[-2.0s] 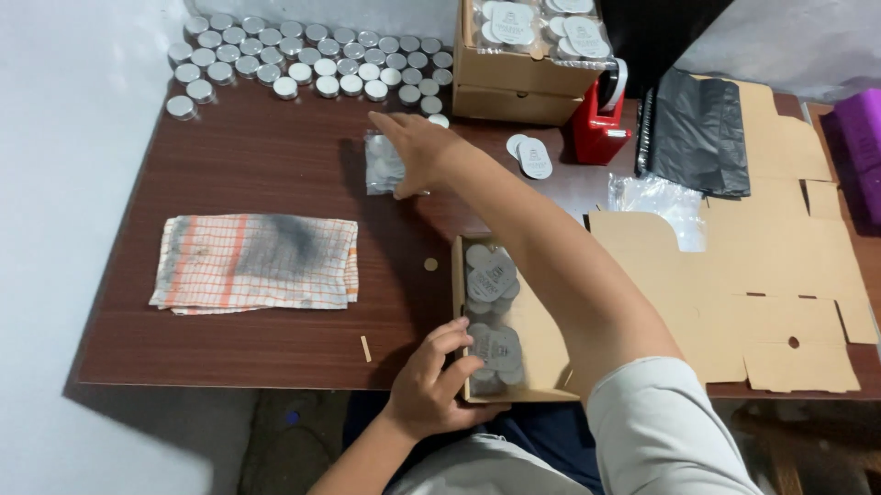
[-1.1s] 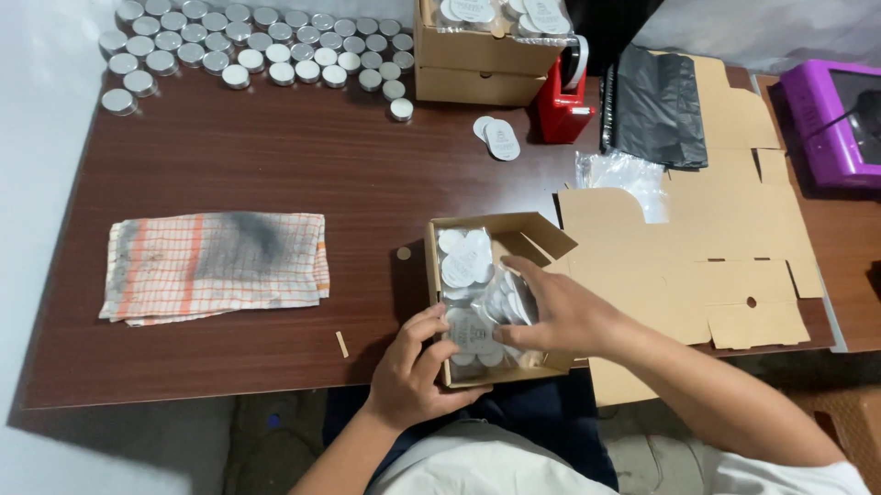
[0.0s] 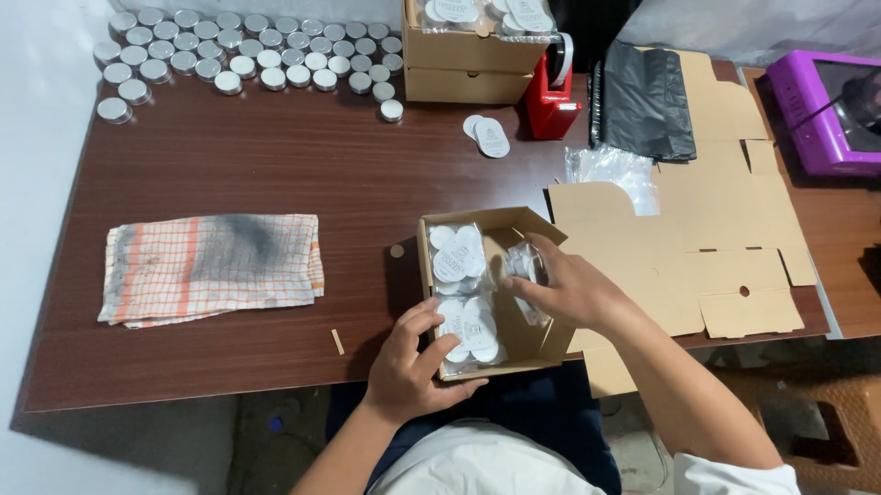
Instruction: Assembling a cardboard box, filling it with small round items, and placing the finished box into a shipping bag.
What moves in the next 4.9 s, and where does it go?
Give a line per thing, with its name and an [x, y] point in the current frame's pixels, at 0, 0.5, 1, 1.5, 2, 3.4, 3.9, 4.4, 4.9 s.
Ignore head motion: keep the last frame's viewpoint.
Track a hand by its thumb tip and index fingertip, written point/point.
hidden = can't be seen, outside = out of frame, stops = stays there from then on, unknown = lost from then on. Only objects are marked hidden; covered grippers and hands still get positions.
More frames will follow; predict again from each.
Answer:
clear packet of tealight candles: [529, 282] [506, 281] [511, 282] [511, 269] [494, 252] [509, 257] [502, 259] [511, 259] [504, 262]
right hand: [507, 281]/[527, 231] [484, 287]/[523, 233] [514, 324]/[504, 239] [517, 306]/[503, 232] [492, 280]/[493, 222] [525, 273]/[533, 248] [520, 279]/[518, 234] [538, 275]/[513, 253] [528, 266]/[521, 250]

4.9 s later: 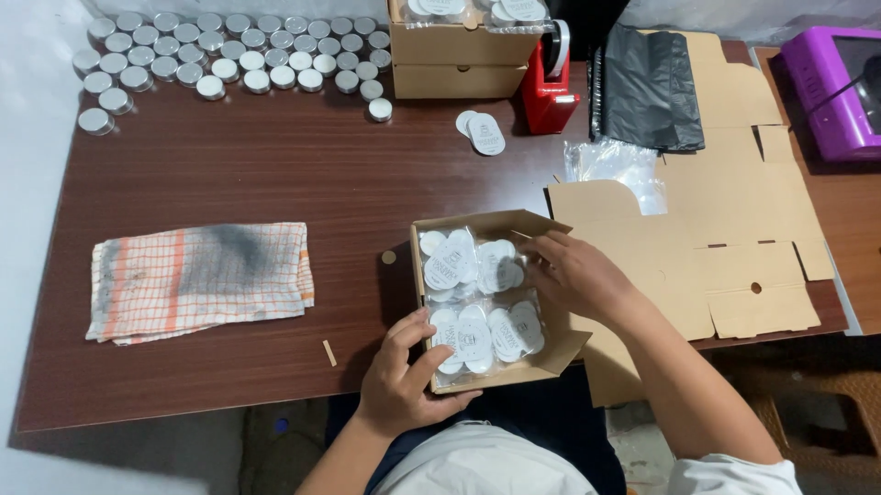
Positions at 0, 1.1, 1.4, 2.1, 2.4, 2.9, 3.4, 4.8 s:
brown cardboard mailer box: [493, 301] [491, 302] [491, 300] [490, 303] [491, 303] [494, 303] [495, 301] [470, 266]
clear packet of tealight candles: [516, 330] [518, 321] [516, 329] [507, 255] stops
left hand: [479, 392]/[447, 353] [479, 392]/[447, 353] [480, 391]/[447, 352] [477, 394]/[444, 355] [455, 408]/[420, 327] [473, 232]/[472, 200] [452, 215]/[454, 217] [442, 200]/[459, 192]
right hand: [526, 268]/[519, 250] [527, 339]/[521, 294] [525, 359]/[502, 303] [555, 367]/[550, 334] [584, 354]/[577, 340] [628, 373]/[631, 353] [666, 362]/[683, 338] [546, 244]/[524, 227]

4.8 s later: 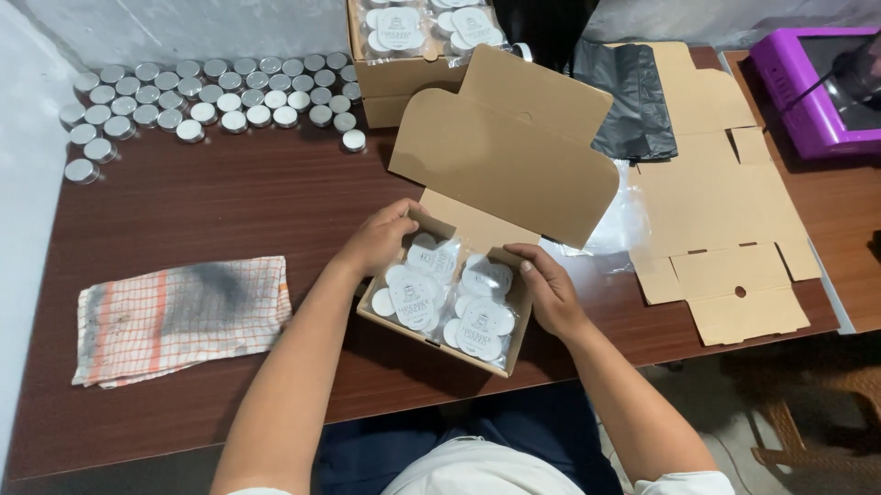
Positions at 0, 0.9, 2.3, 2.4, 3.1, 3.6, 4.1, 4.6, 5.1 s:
left hand: [418, 227]/[436, 217] [416, 206]/[429, 221] [407, 208]/[358, 168] [406, 211]/[366, 183] [404, 224]/[401, 218] [368, 256]/[408, 205] [358, 257]/[410, 221] [373, 330]/[392, 240] [390, 360]/[393, 260]
right hand: [526, 262]/[504, 246] [580, 209]/[622, 185] [585, 258]/[599, 260] [587, 258]/[598, 261] [564, 268]/[602, 215] [574, 293]/[574, 230] [564, 305]/[561, 240] [553, 332]/[549, 264] [582, 362]/[531, 298]

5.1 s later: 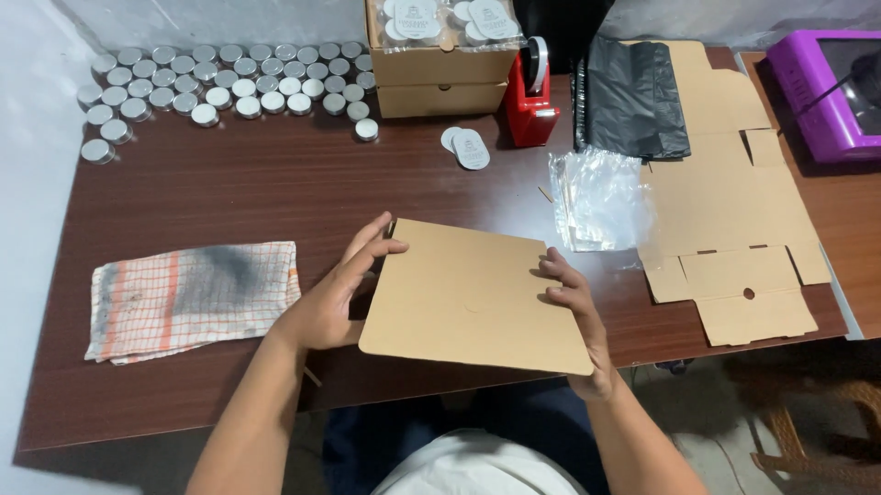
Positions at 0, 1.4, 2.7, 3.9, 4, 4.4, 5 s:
left hand: [399, 349]/[405, 250] [406, 332]/[423, 317] [427, 337]/[404, 271] [386, 300]/[402, 288] [387, 301]/[402, 275] [391, 309]/[396, 266] [409, 309]/[388, 245]
right hand: [592, 356]/[542, 292] [524, 335]/[526, 339] [503, 356]/[510, 322] [498, 359]/[487, 338] [510, 364]/[496, 332] [494, 365]/[484, 333] [515, 312]/[546, 250]

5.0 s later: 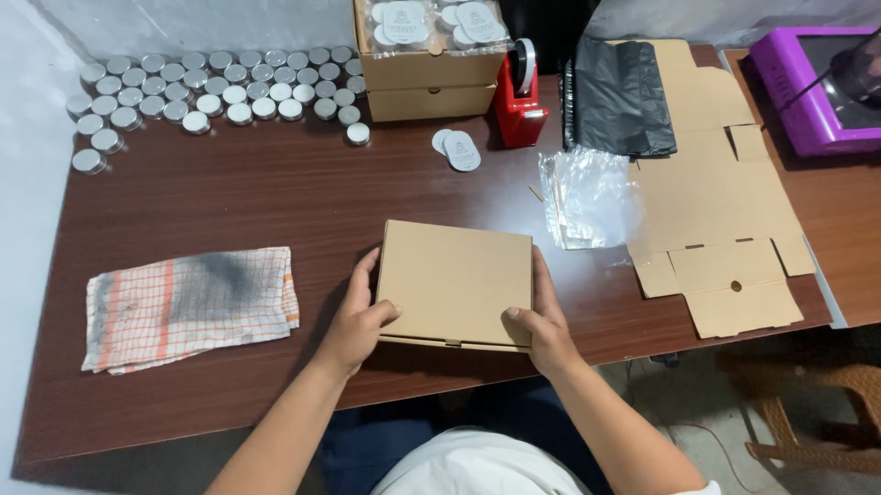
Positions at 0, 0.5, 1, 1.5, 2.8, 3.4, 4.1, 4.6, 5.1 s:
black plastic shipping bag: [621, 96] [621, 96] [621, 96] [616, 94] [621, 95] [624, 83] [699, 29] [664, 72] [620, 129]
left hand: [404, 309]/[382, 247] [433, 320]/[365, 250] [467, 364]/[464, 269] [458, 354]/[462, 271] [462, 355]/[461, 273] [464, 357]/[462, 274] [462, 356]/[460, 274] [475, 289]/[465, 225] [474, 232]/[462, 218]
right hand: [508, 309]/[538, 247] [502, 276]/[523, 228] [640, 115]/[637, 105] [636, 118]/[652, 113] [659, 108]/[659, 99] [667, 85]/[661, 83] outside unknown

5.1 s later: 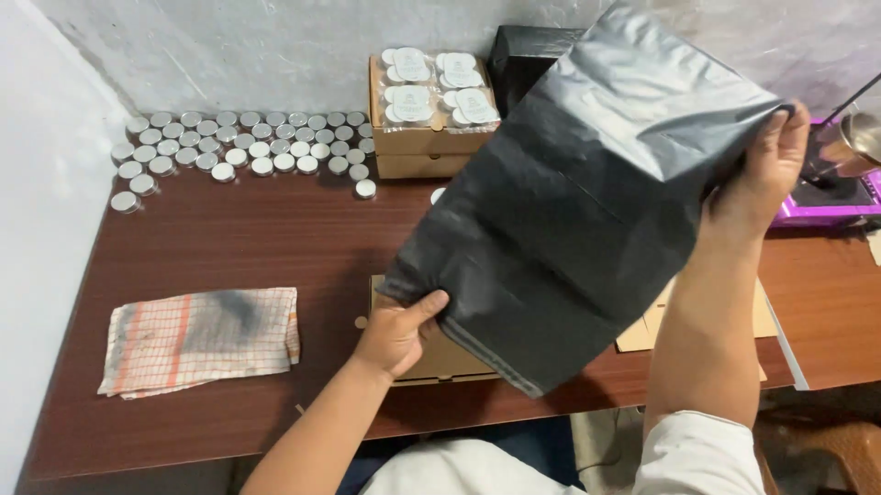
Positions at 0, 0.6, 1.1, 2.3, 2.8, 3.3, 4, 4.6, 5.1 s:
brown cardboard mailer box: [438, 355] [438, 355] hidden [444, 325] [486, 337] [471, 354] [446, 344] stops
black plastic shipping bag: [585, 206] [470, 274] [428, 338] [300, 283] [317, 304] [307, 313] [332, 254] [349, 260] [346, 264]
left hand: [457, 288]/[447, 275] [404, 289]/[398, 271] [350, 399]/[328, 389] [275, 249]/[301, 235] [326, 268]/[336, 255] [387, 276]/[362, 302] [409, 289]/[421, 261] [384, 319]/[406, 302] [383, 329]/[396, 320]
right hand: [780, 109]/[770, 109] [472, 313]/[501, 254] [481, 357]/[459, 340] [506, 403]/[480, 295] [543, 400]/[526, 317] [538, 414]/[514, 332] [469, 427]/[480, 350] [437, 421]/[474, 354] [446, 308]/[439, 242]

